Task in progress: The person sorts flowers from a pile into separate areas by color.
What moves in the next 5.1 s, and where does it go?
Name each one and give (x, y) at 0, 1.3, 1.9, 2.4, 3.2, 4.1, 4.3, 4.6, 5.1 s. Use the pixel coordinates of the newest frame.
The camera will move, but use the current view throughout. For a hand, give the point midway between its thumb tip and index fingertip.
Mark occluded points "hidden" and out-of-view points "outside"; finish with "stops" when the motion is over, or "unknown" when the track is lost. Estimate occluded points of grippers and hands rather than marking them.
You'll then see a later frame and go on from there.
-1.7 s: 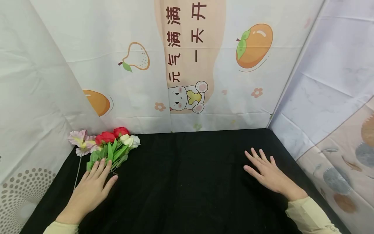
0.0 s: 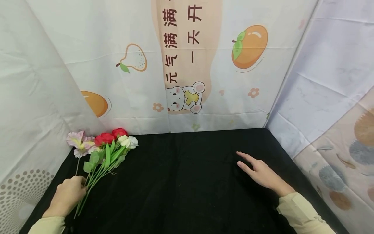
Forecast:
pink flower with bare stem: (79, 152) (81, 147) (93, 134) (128, 126) (182, 138) (208, 144) (210, 143) (209, 140) (217, 137)
left hand: (86, 188) (82, 175) (100, 162) (131, 156) (184, 165) (209, 175) (210, 177) (212, 177) (214, 180)
right hand: (243, 158) (241, 160) (236, 160) (231, 161) (201, 154) (209, 149) (211, 148) (211, 149) (218, 147)

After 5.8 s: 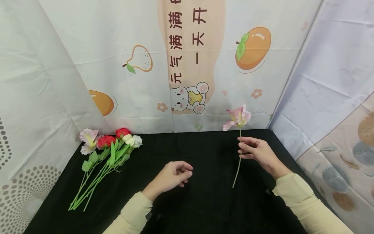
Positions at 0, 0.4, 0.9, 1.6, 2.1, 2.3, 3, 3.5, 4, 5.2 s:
pink flower with bare stem: (240, 133) (250, 133) (256, 135) (261, 138) (262, 139) (261, 141) (258, 145) (260, 148) (263, 147) (264, 146)
white tulip: (115, 157) (115, 157) (115, 157) (115, 157) (115, 157) (115, 157) (115, 157) (115, 157) (117, 167) (119, 164)
left hand: (195, 174) (174, 168) (146, 164) (114, 161) (96, 164) (97, 168) (104, 176) (103, 182) (102, 181) (101, 177)
right hand: (242, 143) (254, 142) (262, 143) (265, 146) (265, 145) (266, 147) (266, 152) (268, 155) (270, 155) (270, 152)

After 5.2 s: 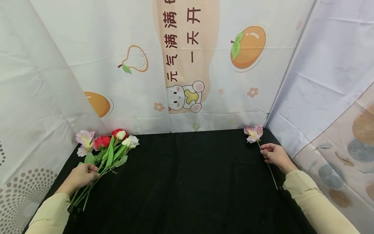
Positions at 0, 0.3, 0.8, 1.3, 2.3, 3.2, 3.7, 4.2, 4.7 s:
white tulip: (106, 157) (105, 154) (112, 148) (126, 149) (164, 140) (189, 138) (193, 138) (196, 139) (197, 141)
left hand: (99, 175) (100, 171) (110, 165) (128, 167) (168, 156) (194, 153) (198, 152) (201, 150) (202, 152)
right hand: (266, 150) (263, 149) (258, 150) (247, 150) (216, 168) (199, 172) (199, 171) stops

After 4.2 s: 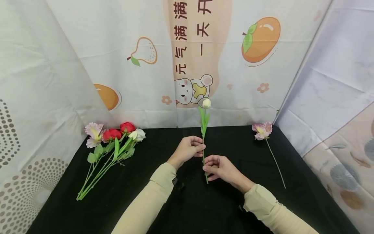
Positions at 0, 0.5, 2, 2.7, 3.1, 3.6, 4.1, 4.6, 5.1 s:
white tulip: (203, 133) (205, 136) (232, 142) (237, 143) (239, 144) (241, 145) (238, 146) (237, 149) (236, 150)
left hand: (208, 145) (209, 147) (171, 172) (142, 173) (131, 172) (118, 172) (113, 171) (109, 171) (109, 171)
right hand: (207, 166) (209, 165) (240, 170) (246, 169) (248, 170) (250, 170) (247, 171) stops

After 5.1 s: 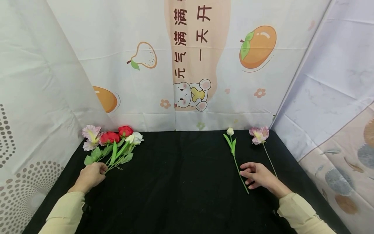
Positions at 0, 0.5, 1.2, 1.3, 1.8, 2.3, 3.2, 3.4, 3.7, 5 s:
white rose: (124, 155) (126, 155) (126, 155) (126, 155) (126, 155) (125, 154) (125, 146) (126, 145) (131, 142) (162, 135)
left hand: (106, 175) (106, 175) (105, 175) (105, 175) (106, 175) (109, 173) (115, 165) (119, 164) (124, 162) (161, 154)

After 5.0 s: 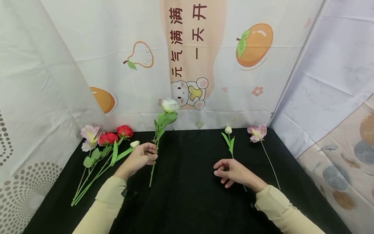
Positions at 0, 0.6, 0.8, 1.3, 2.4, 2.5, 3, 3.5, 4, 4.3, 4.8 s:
white rose: (160, 134) (176, 133) (181, 133) (189, 135) (192, 140) (192, 141) (192, 143) (195, 148) stops
left hand: (159, 154) (180, 151) (185, 151) (193, 152) (197, 151) (197, 151) (196, 152) (197, 155) stops
right hand: (219, 172) (202, 176) (197, 177) (195, 177) (196, 177) (196, 178) (197, 179) (200, 180) stops

